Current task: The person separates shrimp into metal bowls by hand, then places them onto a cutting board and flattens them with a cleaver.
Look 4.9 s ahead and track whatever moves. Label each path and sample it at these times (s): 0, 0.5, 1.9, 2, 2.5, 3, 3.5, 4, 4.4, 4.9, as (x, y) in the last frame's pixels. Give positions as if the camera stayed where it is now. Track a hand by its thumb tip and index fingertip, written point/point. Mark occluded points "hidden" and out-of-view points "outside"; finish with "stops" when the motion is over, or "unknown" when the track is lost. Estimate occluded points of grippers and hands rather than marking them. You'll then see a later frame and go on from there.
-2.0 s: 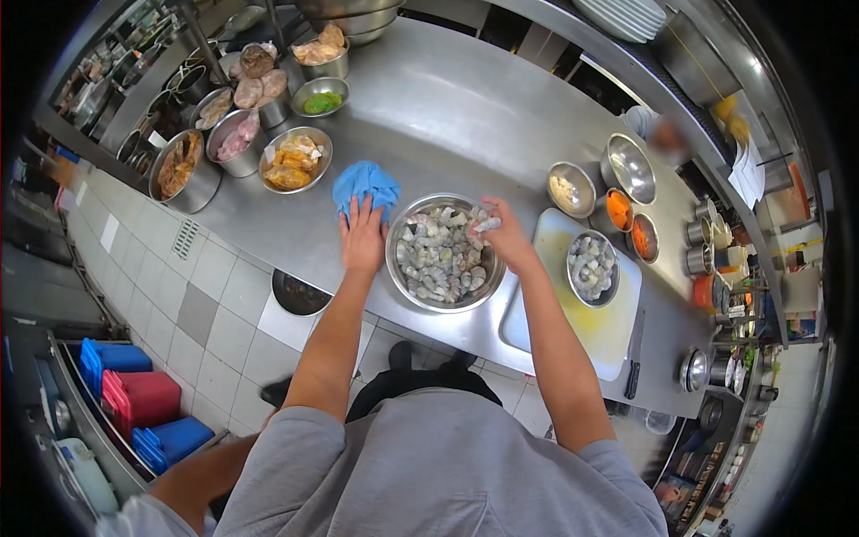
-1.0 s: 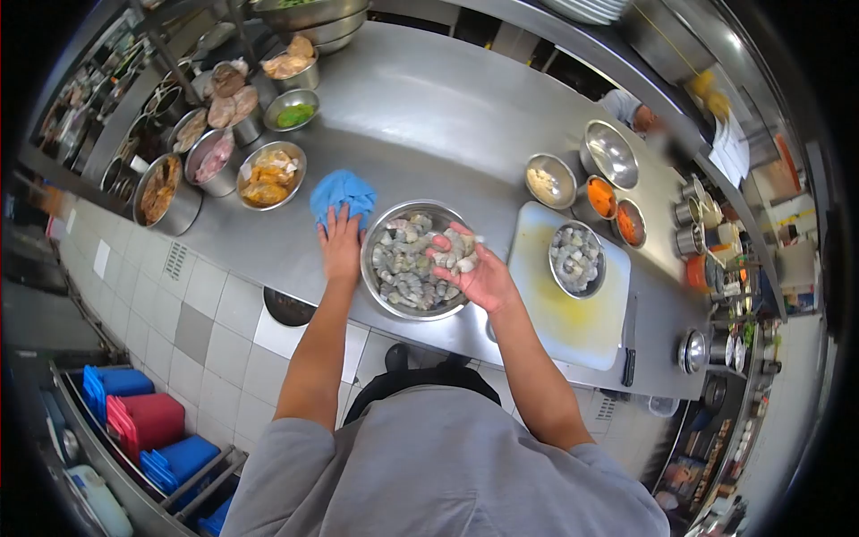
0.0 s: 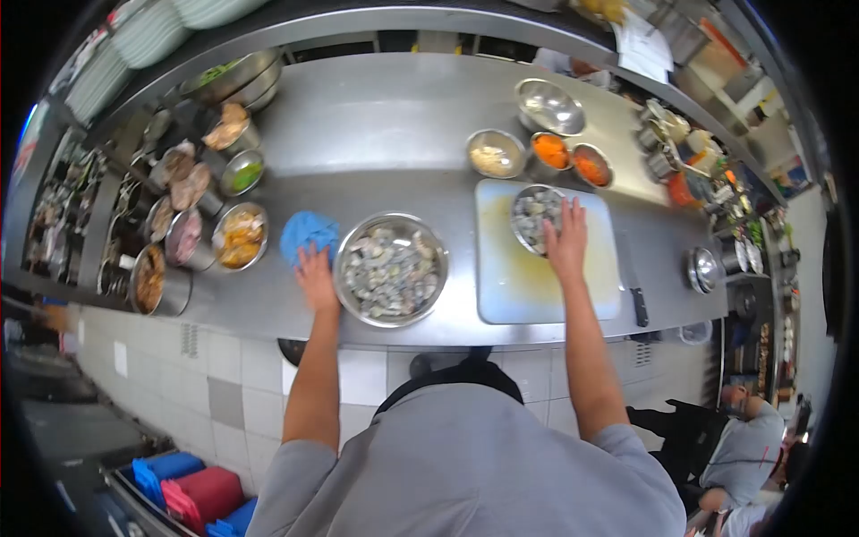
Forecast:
small steel bowl: (705, 270) (705, 270) (705, 270) (705, 270) (705, 270) (698, 257) (723, 270) (714, 276) stops
left hand: (332, 265)/(325, 248) (334, 264)/(325, 247) (326, 256)/(320, 251) (315, 250)/(314, 248) (462, 183)/(454, 169) (682, 267)/(678, 266) (688, 256)/(677, 241) (682, 248)/(675, 241) (705, 248)/(707, 238) (694, 252)/(695, 245)
right hand: (543, 225)/(563, 202) (466, 291)/(466, 283) (516, 309)/(504, 308) (577, 303)/(561, 300) (710, 286)/(704, 289) (703, 270)/(700, 273) (723, 287)/(718, 285) (705, 299)/(696, 296) (704, 274)/(696, 273) (694, 273)/(683, 271)

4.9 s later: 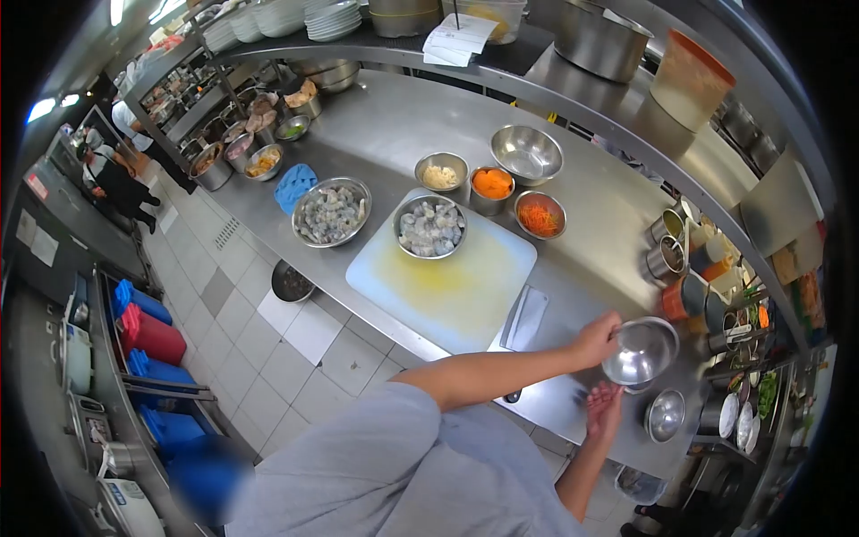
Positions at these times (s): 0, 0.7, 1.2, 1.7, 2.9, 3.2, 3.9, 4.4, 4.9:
medium steel bowl: (640, 350) (515, 326) (363, 238) (376, 170) (327, 157) stops
large handful of raw shrimp: hidden hidden hidden hidden (321, 193) (351, 149) hidden hidden hidden
handful of raw shrimp: hidden hidden hidden hidden hidden hidden (327, 206) (327, 221) (344, 162)
left hand: (613, 345)/(615, 335) (426, 251)/(432, 254) (306, 210)/(304, 201) (295, 223)/(287, 200) (314, 202)/(330, 186) (345, 154)/(361, 144) (367, 177)/(381, 160) (348, 177)/(356, 172) (325, 171)/(331, 140)
right hand: (624, 387)/(614, 381) (525, 353)/(523, 348) (377, 257)/(384, 254) (373, 180)/(379, 188) (313, 210)/(329, 178) (343, 163)/(364, 136) (311, 237)/(320, 203) (323, 238)/(328, 226) (344, 167)/(356, 155)

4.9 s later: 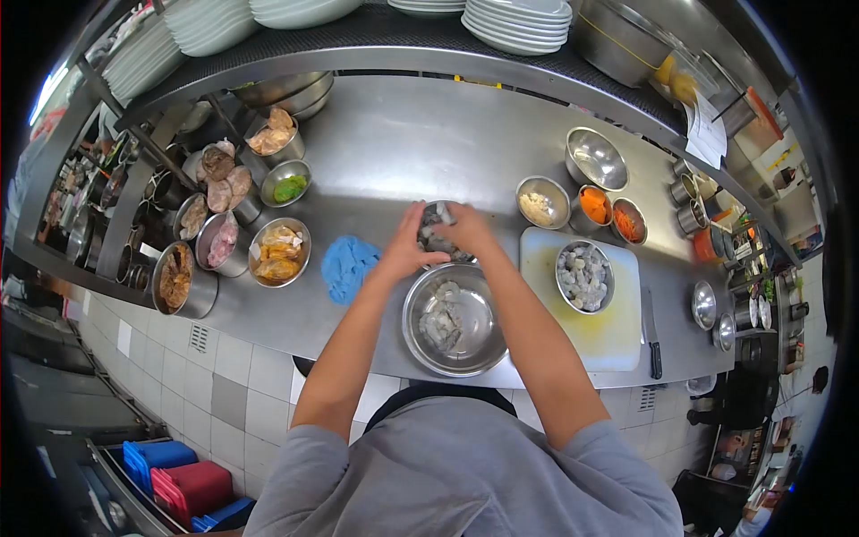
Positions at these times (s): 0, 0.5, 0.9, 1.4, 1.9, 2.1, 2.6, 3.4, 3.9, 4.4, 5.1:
blue cloth: (349, 266) (349, 266) (349, 266) (349, 266) (349, 266) (349, 266) (349, 266) (349, 266) (349, 266) (349, 266) (389, 263)
medium steel bowl: (442, 236) (442, 236) (442, 236) (442, 236) (442, 236) (442, 236) (442, 236) (423, 229) (405, 226) (352, 203) (350, 201)
small handful of raw shrimp: hidden (439, 319) (434, 329) (463, 215) hidden hidden hidden hidden hidden hidden hidden
left hand: (445, 252)/(422, 200) (449, 245)/(440, 215) (440, 242)/(436, 220) (440, 294)/(442, 281) (451, 319)/(454, 313) (450, 318)/(454, 312) (464, 226)/(463, 213) (446, 246)/(436, 205) (434, 235)/(428, 208) (378, 210)/(362, 189) (405, 278)/(395, 256)
right hand: (443, 232)/(448, 209) (445, 343)/(434, 300) (438, 333)/(430, 322) (460, 224)/(462, 205) (487, 267)/(491, 241) (505, 292)/(507, 271) (506, 281)/(508, 261) (460, 242)/(458, 223) (470, 272)/(474, 247) (512, 322)/(519, 298) (505, 331)/(503, 333)

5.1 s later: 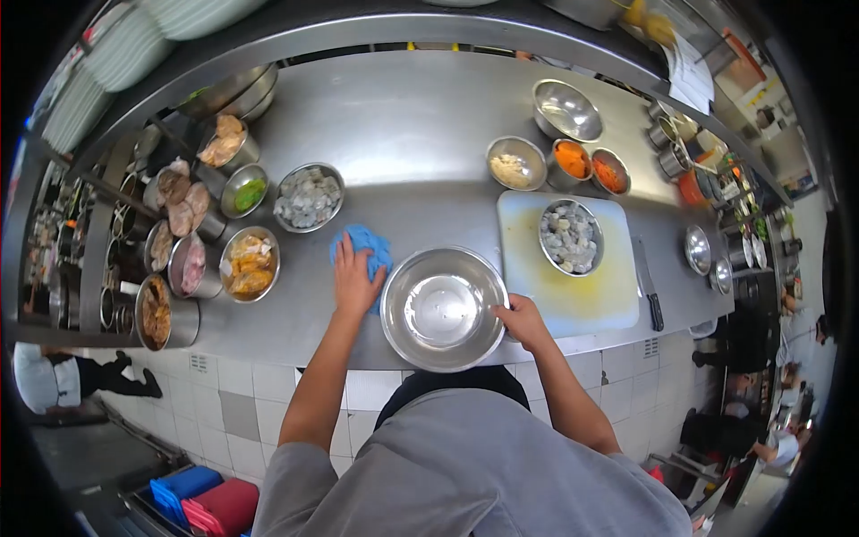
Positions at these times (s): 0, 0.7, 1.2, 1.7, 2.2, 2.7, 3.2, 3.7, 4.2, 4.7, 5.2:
large steel mixing bowl: (444, 309) (634, 329) (662, 399) (661, 438) (718, 370) (721, 354) (741, 324) (704, 286) (668, 237) stops
blue cloth: (362, 254) (498, 259) (544, 405) (702, 318) (697, 306) (693, 301) (689, 301) (690, 293) stops
steel bowl of shrimp: (570, 238) (570, 238) (570, 238) (570, 238) (570, 238) (570, 238) (570, 238) (570, 238) (570, 238) (568, 241) (485, 287)
left hand: (381, 266)/(367, 245) (489, 281)/(499, 260) (538, 395)/(547, 388) (702, 318)/(709, 310) (700, 318)/(706, 303) (698, 313)/(703, 297) (698, 308)/(703, 295) (698, 328)/(692, 322) (613, 312)/(603, 304) (558, 267)/(550, 269) (475, 319)/(471, 323)
right hand: (494, 307)/(493, 310) (652, 364)/(647, 358) (666, 422)/(659, 422) (664, 455)/(658, 455) (724, 380)/(721, 384) (727, 364)/(725, 368) (751, 333)/(747, 332) (727, 295)/(721, 293) (685, 274)/(678, 269) (652, 310)/(657, 285) (658, 303)/(656, 297)

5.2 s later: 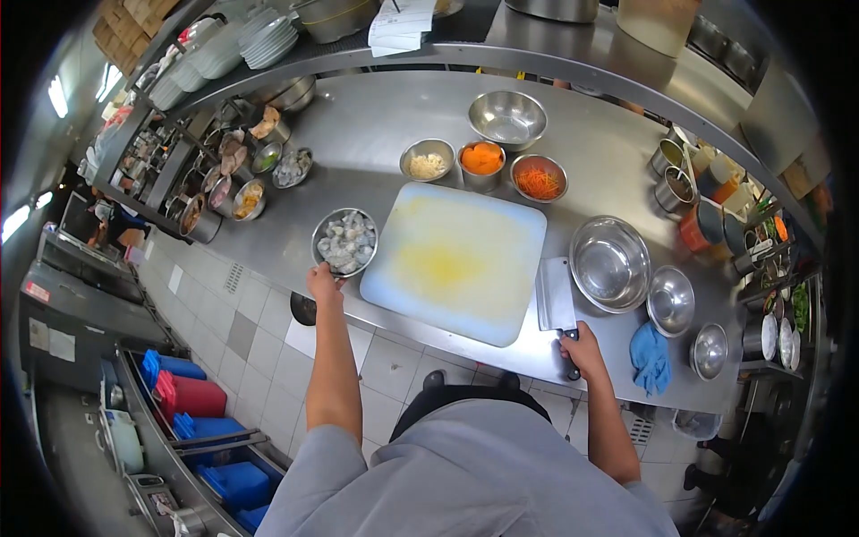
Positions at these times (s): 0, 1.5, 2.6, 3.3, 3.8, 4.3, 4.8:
black-handled cleaver: (558, 306) (502, 318) (499, 303) (493, 317) (477, 340) (485, 334) (488, 335)
single raw shrimp: hidden (471, 262) (473, 272) stops
left hand: (327, 261)/(327, 264) (464, 272)/(467, 255) (468, 277)/(473, 265) stops
right hand: (562, 340)/(565, 333) (499, 334)/(509, 328) (499, 322)/(517, 295) (492, 337)/(511, 307) (481, 367)/(500, 334) (489, 360)/(508, 328) (491, 360)/(510, 327)

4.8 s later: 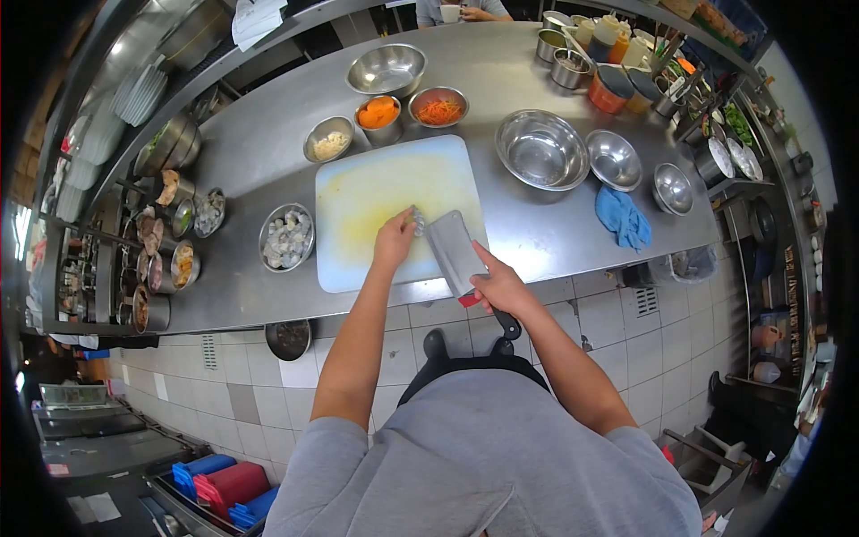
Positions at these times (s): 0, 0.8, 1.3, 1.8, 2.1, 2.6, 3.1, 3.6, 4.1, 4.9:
large steel mixing bowl: (541, 150) (541, 150) (541, 150) (541, 150) (541, 150) (541, 150) (541, 150) (541, 150) (535, 152) (499, 158)
black-handled cleaver: (460, 263) (471, 251) (485, 254) (492, 260) (425, 258) (418, 262) (428, 230) (461, 265) (476, 277) (466, 266)
single raw shrimp: (417, 222) (417, 220) (394, 213) (414, 239) (411, 245) (422, 242) (422, 225) (460, 171) (551, 171) (551, 171)
left hand: (415, 224)/(410, 211) (421, 229)/(414, 226) (393, 224)/(389, 220) (405, 253)/(400, 229) (395, 253)/(390, 242) (394, 251)/(392, 242) (382, 240)/(380, 228) (445, 173)/(443, 169) (512, 193)/(515, 180) (278, 236)/(268, 229)
right hand: (475, 281)/(476, 243) (485, 270)/(484, 230) (499, 276)/(500, 240) (502, 296)/(500, 273) (451, 287)/(455, 274) (441, 291)/(446, 278) (442, 262)/(450, 246) (479, 292)/(488, 281) stops

